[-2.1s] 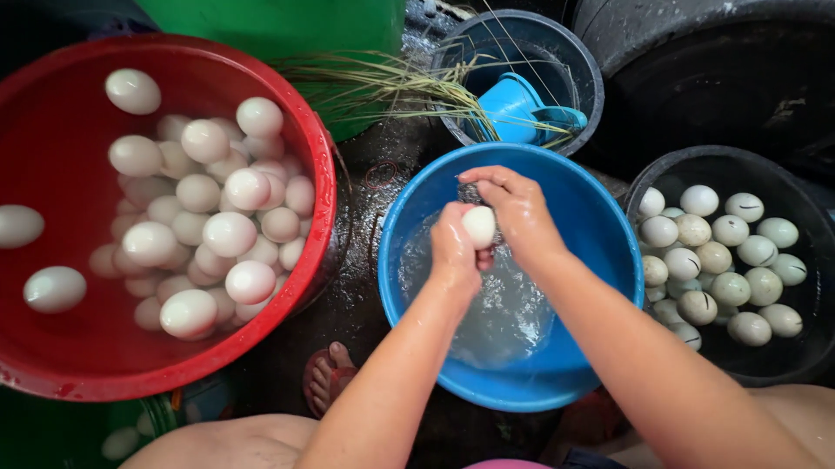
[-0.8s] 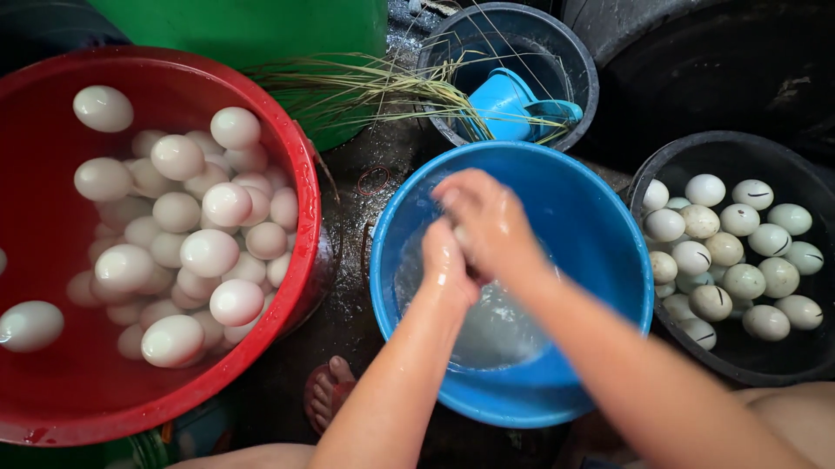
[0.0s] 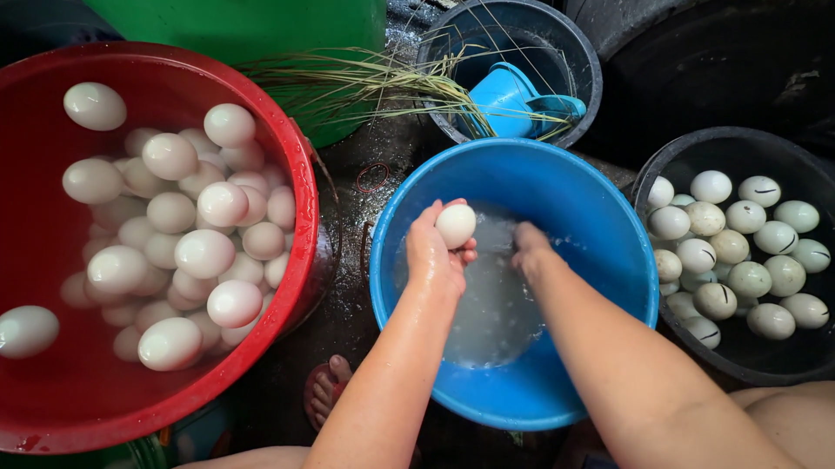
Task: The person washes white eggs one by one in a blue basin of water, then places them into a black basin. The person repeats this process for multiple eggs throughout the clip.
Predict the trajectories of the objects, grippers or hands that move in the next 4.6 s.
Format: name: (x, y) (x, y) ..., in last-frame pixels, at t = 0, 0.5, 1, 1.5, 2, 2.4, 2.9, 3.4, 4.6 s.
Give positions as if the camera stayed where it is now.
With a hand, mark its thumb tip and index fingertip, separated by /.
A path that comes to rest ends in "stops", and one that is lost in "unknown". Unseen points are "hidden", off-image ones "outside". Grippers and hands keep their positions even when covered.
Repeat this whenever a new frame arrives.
white egg: (455, 225) (460, 231) (465, 236) (460, 226) (432, 222) (437, 225) (444, 228) (450, 231) (475, 238)
steel wool scourer: (467, 207) (440, 211) (456, 198) (480, 210) (457, 227) (464, 259) (469, 286) (473, 305) (466, 201)
left hand: (437, 199)/(463, 201) (418, 212)/(456, 197) (452, 210)/(467, 217) (451, 199)/(457, 207) (414, 214)/(433, 210) (436, 213)/(466, 206) (451, 206)/(471, 203) (437, 205)/(448, 211) (463, 210)/(484, 217)
right hand: (510, 226)/(508, 229) (431, 220)/(407, 200) (459, 207)/(439, 185) (489, 218)/(476, 206) (469, 244)/(466, 222) (457, 203)/(438, 188) (459, 211)/(447, 193) (475, 326)/(470, 314) (469, 189)/(457, 185)

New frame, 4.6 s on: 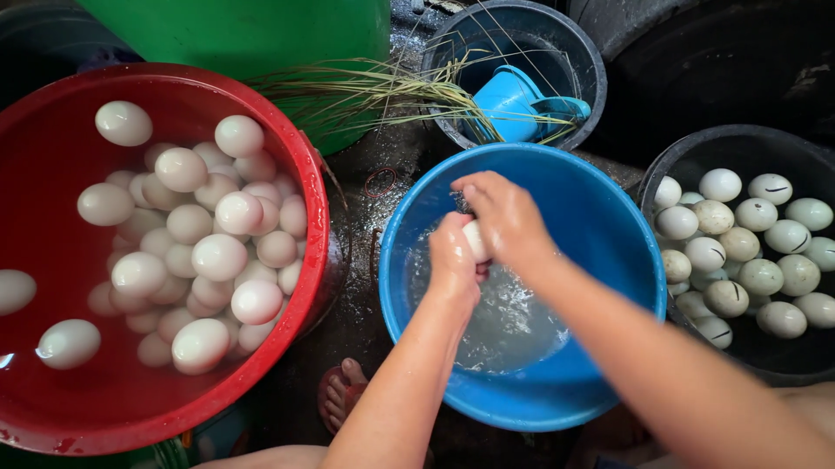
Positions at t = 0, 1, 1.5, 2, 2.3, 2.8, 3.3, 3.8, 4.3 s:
white egg: (475, 240) (463, 227) (453, 221) (462, 227) (467, 231) (456, 230) (468, 220) (456, 227) (445, 234)
steel wool scourer: (463, 203) (496, 221) hidden hidden hidden (497, 296) (443, 237) hidden hidden
left hand: (462, 212)/(483, 219) (443, 210)/(466, 211) (440, 212)/(462, 209) (442, 220)/(470, 211) (462, 194)/(464, 214) (439, 215)/(461, 210) (467, 210)/(485, 217) (443, 219)/(465, 206) (427, 211)/(450, 218)
right hand: (466, 192)/(454, 188) (481, 307)/(458, 263) (466, 243)/(454, 221) (455, 233)/(440, 214) (491, 239)/(487, 234) (494, 321)/(465, 295) (448, 227)/(434, 218) (460, 227)/(438, 207) (504, 223)/(492, 222)

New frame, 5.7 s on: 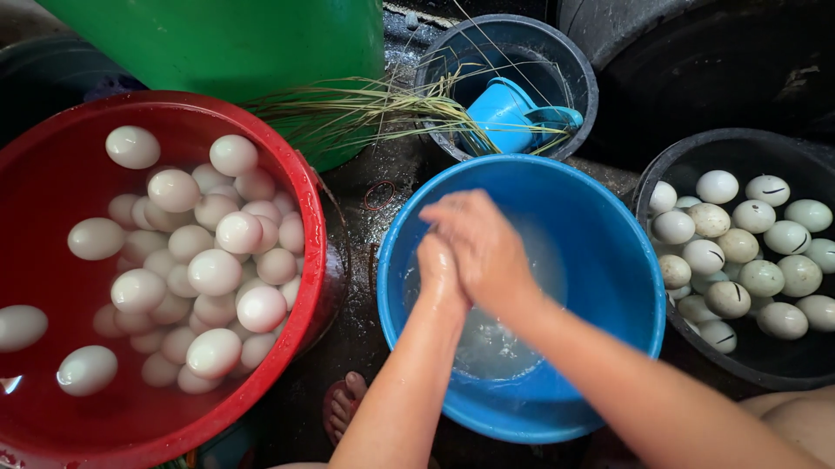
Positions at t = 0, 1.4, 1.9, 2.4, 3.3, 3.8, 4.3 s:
white egg: hidden hidden (493, 231) (237, 205) hidden hidden hidden
steel wool scourer: hidden (457, 237) (550, 275) (543, 295) (533, 328) (530, 331) (526, 329)
left hand: (440, 221)/(459, 218) (447, 225)/(464, 225) (472, 215)/(493, 199) (268, 198)/(246, 173) (474, 278)/(468, 257) (492, 320)/(494, 296) (432, 369)/(433, 343)
right hand: (455, 238)/(433, 220) (462, 265)/(439, 246) (582, 313)/(543, 276) (565, 326)/(523, 297) (555, 340)/(552, 344) (554, 341)/(537, 347) (552, 339)/(533, 343)

